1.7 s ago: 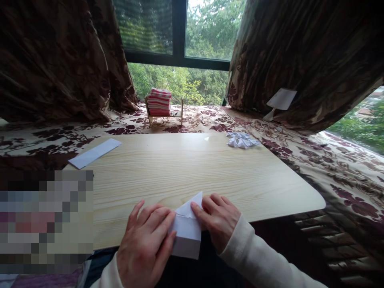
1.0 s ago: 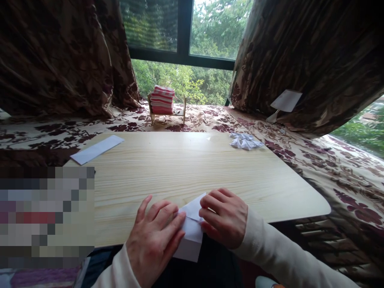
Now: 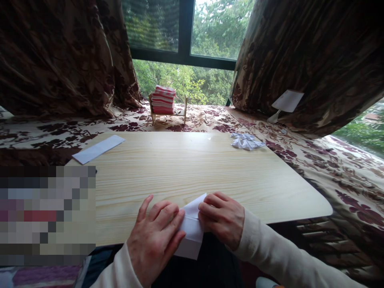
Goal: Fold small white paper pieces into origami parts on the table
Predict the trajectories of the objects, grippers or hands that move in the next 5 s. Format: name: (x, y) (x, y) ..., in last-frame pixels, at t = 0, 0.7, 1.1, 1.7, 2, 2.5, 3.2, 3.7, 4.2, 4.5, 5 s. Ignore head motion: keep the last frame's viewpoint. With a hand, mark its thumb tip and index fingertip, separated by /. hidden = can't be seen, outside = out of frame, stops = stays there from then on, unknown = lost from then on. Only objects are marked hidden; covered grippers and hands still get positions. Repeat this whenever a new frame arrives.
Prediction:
white origami paper piece: (191, 226) (192, 227) (191, 228) (192, 227) (195, 229) (192, 230) (191, 234) (185, 233) (191, 187) (183, 179) (181, 181)
left hand: (183, 229)/(188, 215) (185, 228)/(192, 216) (183, 230)/(193, 216) (183, 230)/(192, 217) (189, 230)/(195, 214) (184, 225)/(189, 211) (181, 224)/(189, 214) (189, 204)/(190, 204) (184, 170)/(180, 176) (178, 166)/(177, 170) (180, 166)/(182, 169)
right hand: (199, 216)/(201, 222) (205, 221)/(198, 219) (198, 219)/(191, 203) (203, 222)/(193, 210) (202, 223)/(194, 209) (202, 223)/(193, 210) (211, 193)/(204, 189) (200, 205)/(200, 199) (193, 162)/(190, 164) (188, 167)/(187, 173) (187, 166)/(185, 174)

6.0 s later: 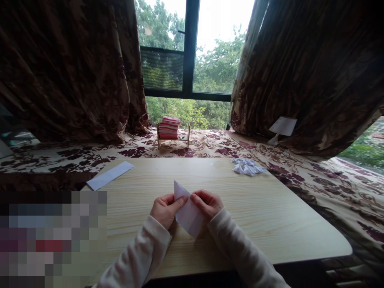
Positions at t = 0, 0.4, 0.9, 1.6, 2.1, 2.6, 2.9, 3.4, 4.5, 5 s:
white origami paper piece: (189, 212) (189, 217) (185, 219) (189, 213) (194, 205) (189, 213) (192, 214) (188, 218) (190, 213) (190, 212)
left hand: (188, 198)/(188, 198) (187, 196)/(185, 199) (176, 187)/(178, 192) (183, 192)/(185, 200) (185, 198)/(183, 207) (183, 196)/(187, 199) (185, 199)/(186, 208) (181, 196)/(180, 207) (183, 195)/(184, 198) (181, 196)/(181, 203)
right hand: (191, 195)/(190, 200) (189, 200)/(191, 206) (185, 202)/(188, 208) (191, 195)/(193, 201) (198, 190)/(198, 196) (188, 197)/(189, 199) (188, 197)/(188, 196) (191, 200)/(183, 200) (193, 198)/(188, 197) (193, 195)/(189, 193)

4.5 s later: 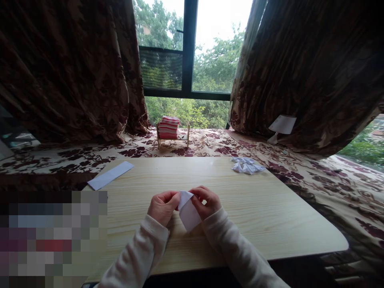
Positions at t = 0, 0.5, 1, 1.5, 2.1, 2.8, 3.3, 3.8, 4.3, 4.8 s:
left hand: (182, 193)/(184, 196) (181, 194)/(180, 202) (183, 196)/(181, 203) (187, 196)/(185, 198) (184, 194)/(183, 202) (184, 197)/(182, 196) (184, 203)/(187, 204) stops
right hand: (193, 197)/(187, 195) (193, 194)/(188, 192) (191, 193)/(189, 199) (192, 192)/(192, 204) (190, 195)/(194, 208) (194, 190)/(191, 195) (192, 198)/(187, 196) (192, 198)/(189, 199) (192, 198)/(190, 198) (189, 197)/(188, 191)

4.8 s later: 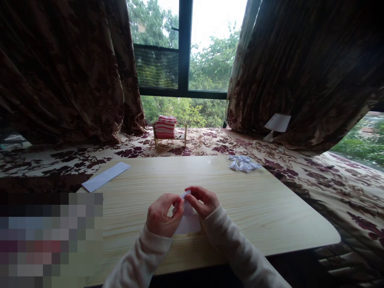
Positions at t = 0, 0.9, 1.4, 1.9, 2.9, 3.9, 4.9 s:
white origami paper piece: (188, 216) (189, 216) (188, 213) (187, 216) (185, 217) (183, 211) (186, 203)
left hand: (180, 201)/(182, 203) (180, 203)/(183, 205) (181, 201)/(180, 197) (182, 201)/(184, 204) (184, 195)/(182, 197) (177, 192)/(174, 192) (180, 195)/(174, 194)
right hand: (186, 196)/(185, 191) (190, 191)/(187, 193) (192, 190)/(190, 192) (189, 192)/(188, 194) (185, 198)/(189, 204) (189, 194)/(189, 199) (192, 190)/(191, 194)

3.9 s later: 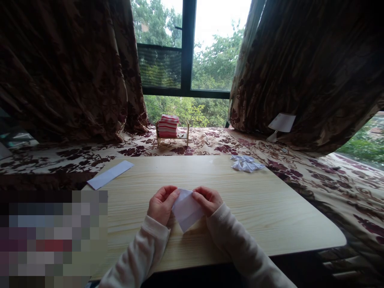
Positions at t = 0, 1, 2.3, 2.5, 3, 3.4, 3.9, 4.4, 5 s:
white origami paper piece: (187, 210) (190, 202) (191, 206) (192, 207) (192, 210) (191, 217) (190, 222) (190, 220) (192, 211)
left hand: (181, 191)/(177, 190) (184, 194)/(178, 192) (184, 196)/(181, 200) (186, 197)/(182, 201) (186, 199)/(183, 203) (187, 194)/(184, 197) (185, 196)/(184, 201) (184, 193)/(182, 198) (187, 196)/(190, 199)
right hand: (192, 193)/(192, 198) (196, 189)/(195, 193) (195, 187)/(194, 194) (195, 188)/(194, 194) (193, 192)/(190, 197) (190, 197)/(188, 204) (188, 201)/(187, 208) (189, 196)/(189, 202) (192, 192)/(189, 194)

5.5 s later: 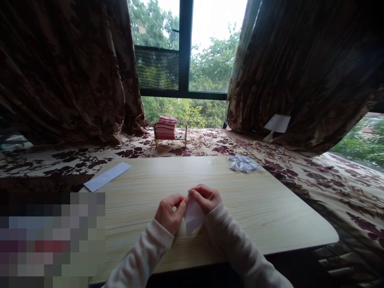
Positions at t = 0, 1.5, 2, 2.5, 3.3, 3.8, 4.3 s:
white origami paper piece: (193, 214) (183, 240) (184, 246) (182, 250) stops
left hand: (189, 201)/(190, 208) (163, 245)/(164, 233) (170, 272)/(179, 260) (175, 266)/(182, 251) (176, 265)/(183, 250) (175, 266)/(184, 252) (176, 266)/(186, 247)
right hand: (191, 191)/(189, 194) (189, 227)/(187, 212) (189, 232)/(184, 212) (188, 231)/(183, 237) (187, 255)/(182, 255) (189, 258)/(178, 249) (190, 262)/(177, 246)

